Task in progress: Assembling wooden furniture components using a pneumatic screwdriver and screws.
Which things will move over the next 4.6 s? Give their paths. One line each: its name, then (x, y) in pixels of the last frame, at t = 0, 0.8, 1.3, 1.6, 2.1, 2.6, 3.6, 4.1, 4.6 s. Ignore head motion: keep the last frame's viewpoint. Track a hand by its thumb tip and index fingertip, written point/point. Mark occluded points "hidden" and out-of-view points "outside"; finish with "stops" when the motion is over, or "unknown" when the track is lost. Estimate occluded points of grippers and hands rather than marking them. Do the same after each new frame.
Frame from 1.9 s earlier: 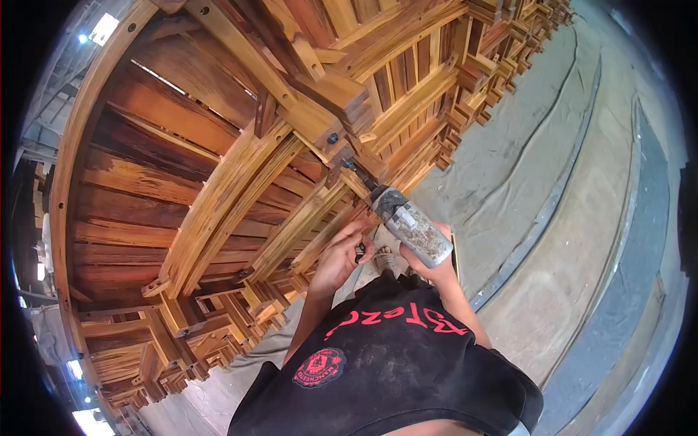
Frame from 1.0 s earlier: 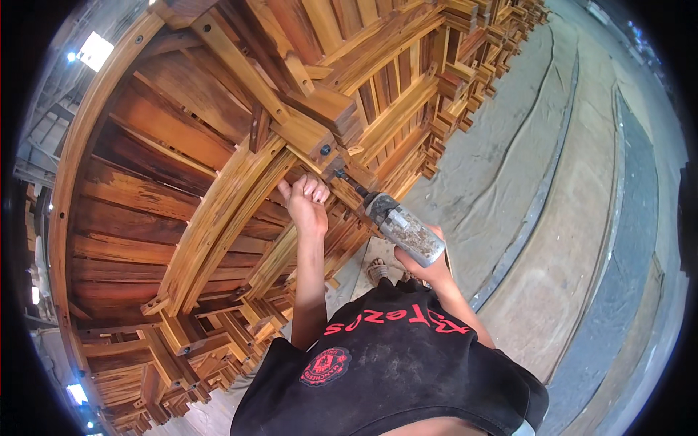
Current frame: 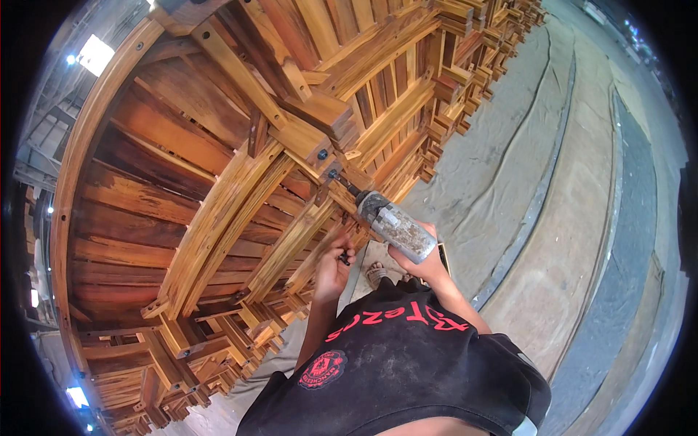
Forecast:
pneumatic screwdriver: (395, 226) (411, 241) (426, 256) (434, 262) (431, 267) (426, 263) (438, 269) stops
silver screw: hidden hidden hidden hidden hidden (371, 242) (352, 233) (357, 230) (359, 232)
left hand: (340, 248)/(347, 236) (345, 246)/(354, 225) (365, 236)/(376, 232) (371, 238)/(380, 233) (358, 231)/(373, 232) (364, 235)/(371, 241) (379, 260)/(389, 245) (364, 249)/(378, 242) (366, 245)/(374, 237)
right hand: (390, 250)/(388, 226) (406, 264)/(405, 250) (422, 279)/(420, 262) (428, 284)/(427, 265) (431, 288)/(431, 272) (424, 289)/(422, 270) (424, 292)/(425, 274) (425, 291)/(425, 274) (428, 291)/(430, 271)

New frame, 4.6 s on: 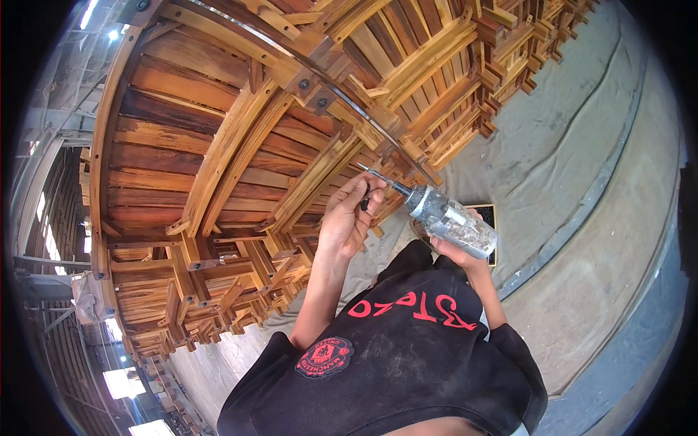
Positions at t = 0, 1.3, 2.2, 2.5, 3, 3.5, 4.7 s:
pneumatic screwdriver: (449, 221) (438, 228) (435, 234) (423, 224) (414, 205) (411, 198) (411, 198)
black plastic foot pad: (365, 199) (342, 181) (372, 187) (385, 178) (391, 156) (388, 151) (385, 150)
silver screw: (363, 167) (350, 182) hidden hidden hidden hidden hidden
left hand: (360, 178)/(374, 172) (327, 170)/(350, 176) (363, 178)/(379, 185) (376, 172)/(387, 178) (381, 161)/(394, 158) (378, 155)/(389, 153) (340, 148)/(327, 132)
right hand: (432, 243)/(437, 221) (428, 252)/(432, 235) (431, 255)/(433, 230) (423, 238)/(427, 227) (413, 216)/(418, 207) (409, 210)/(416, 198) (407, 211)/(412, 197)

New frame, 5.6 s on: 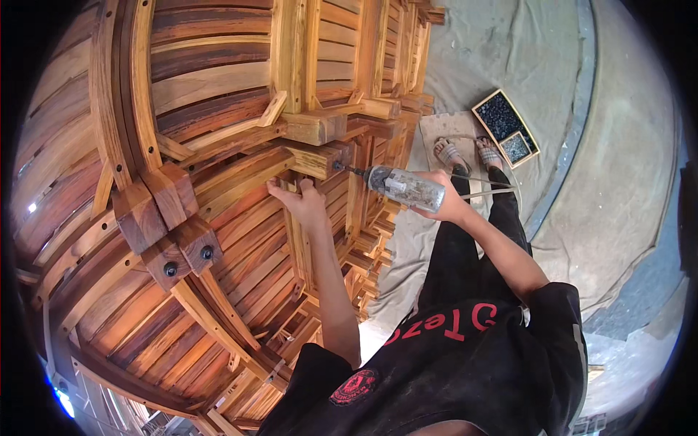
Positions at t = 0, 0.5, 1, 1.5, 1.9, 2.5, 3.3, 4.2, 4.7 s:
pneumatic screwdriver: (405, 189) (401, 183) (401, 180) (402, 174) (428, 217) (394, 322) (390, 393) (442, 360) (516, 268)
silver screw: hidden hidden hidden hidden hidden hidden (309, 369) (385, 322) hidden
left hand: (306, 180)/(274, 174) (313, 216)/(298, 204) (381, 254)/(387, 240) (382, 262)/(393, 263) (358, 258)/(367, 257) (307, 323)/(323, 323) (311, 407)/(314, 404) (368, 306)/(375, 310) (430, 225)/(433, 225)
right hand: (411, 208)/(405, 187) (409, 203)/(400, 180) (411, 201)/(401, 177) (412, 195)/(408, 183) (439, 236)/(435, 213) (404, 335)/(388, 322) (384, 387)/(375, 390) (433, 360)/(431, 358) (505, 281)/(510, 276)

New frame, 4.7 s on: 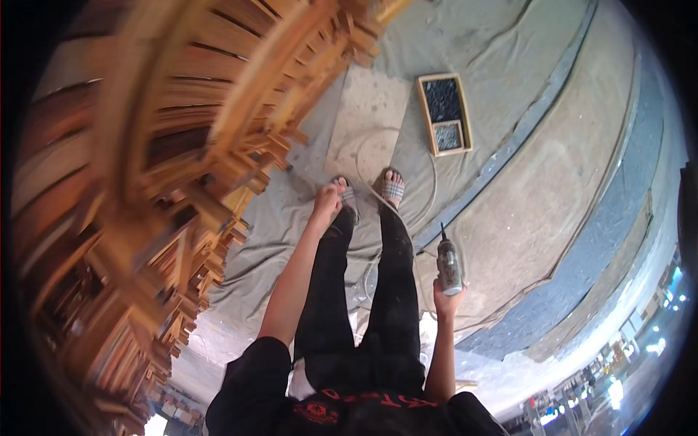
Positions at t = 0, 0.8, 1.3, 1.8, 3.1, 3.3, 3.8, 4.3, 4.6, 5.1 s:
pneumatic screwdriver: (449, 265) (444, 256) (440, 249) outside hidden hidden hidden hidden hidden hidden
left hand: (331, 187)/(334, 188) (352, 158)/(346, 159) (366, 210)/(372, 223) unknown
right hand: (433, 280)/(439, 274) (394, 204)/(399, 199) (438, 271)/(445, 261) outside unknown

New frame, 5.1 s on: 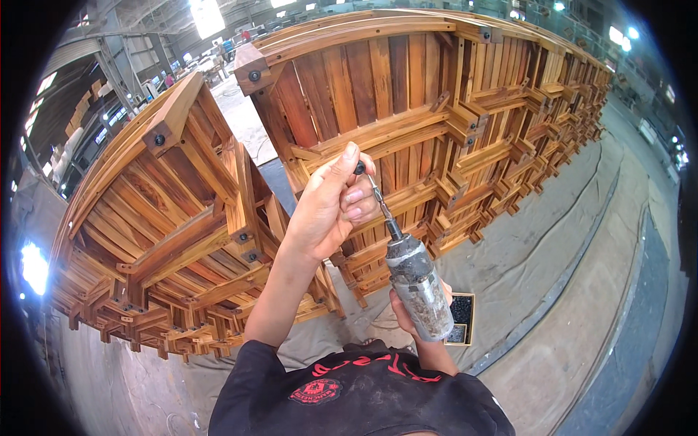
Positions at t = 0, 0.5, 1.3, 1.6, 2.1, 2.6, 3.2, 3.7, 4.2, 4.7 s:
pneumatic screwdriver: (418, 287) (418, 277) (395, 285) (374, 306) (356, 299) (352, 277) (351, 273) (348, 274) (343, 270) (342, 270)
black plastic foot pad: (359, 168) (362, 171) (341, 212) (329, 252) (328, 248) (325, 219) (320, 216) (317, 216) stops
left hand: (345, 146)/(368, 172) (358, 149)/(368, 172) (333, 196)/(337, 211) (325, 240)/(328, 251) (325, 234)/(329, 248) (313, 216)/(329, 216) (308, 231)/(314, 226) (304, 205)/(294, 189) (305, 205)/(304, 187) (306, 206)/(300, 188)
right hand: (394, 291)/(398, 282) (393, 290)/(401, 269) (378, 303)/(382, 282) (366, 322)/(364, 304) (349, 309)/(353, 295) (346, 290)/(348, 272) (345, 287)/(348, 270) (341, 287)/(346, 268) (338, 284)/(342, 265) (335, 284)/(340, 264)

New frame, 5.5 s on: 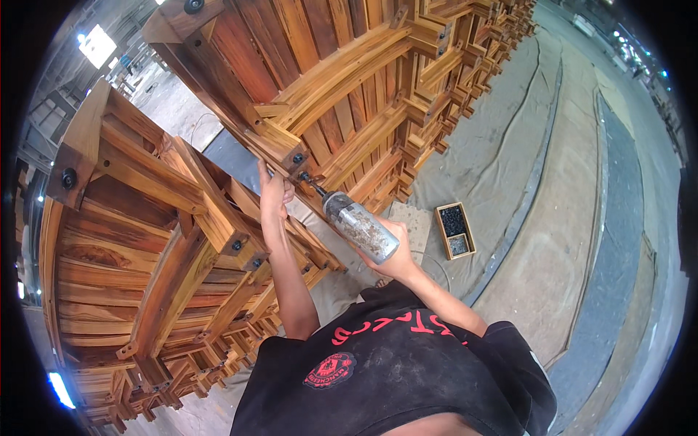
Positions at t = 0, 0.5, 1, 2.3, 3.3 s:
pneumatic screwdriver: (359, 226) (360, 223) (364, 217) (361, 216) (427, 249)
left hand: (280, 177)/(263, 160) (280, 176)/(267, 159) (283, 171)/(263, 160) (282, 170)/(271, 156) (338, 245)/(340, 235)
right hand: (357, 243)/(355, 222) (357, 242)/(354, 222) (364, 241)/(362, 220) (361, 240)/(358, 218) (428, 269)/(431, 258)

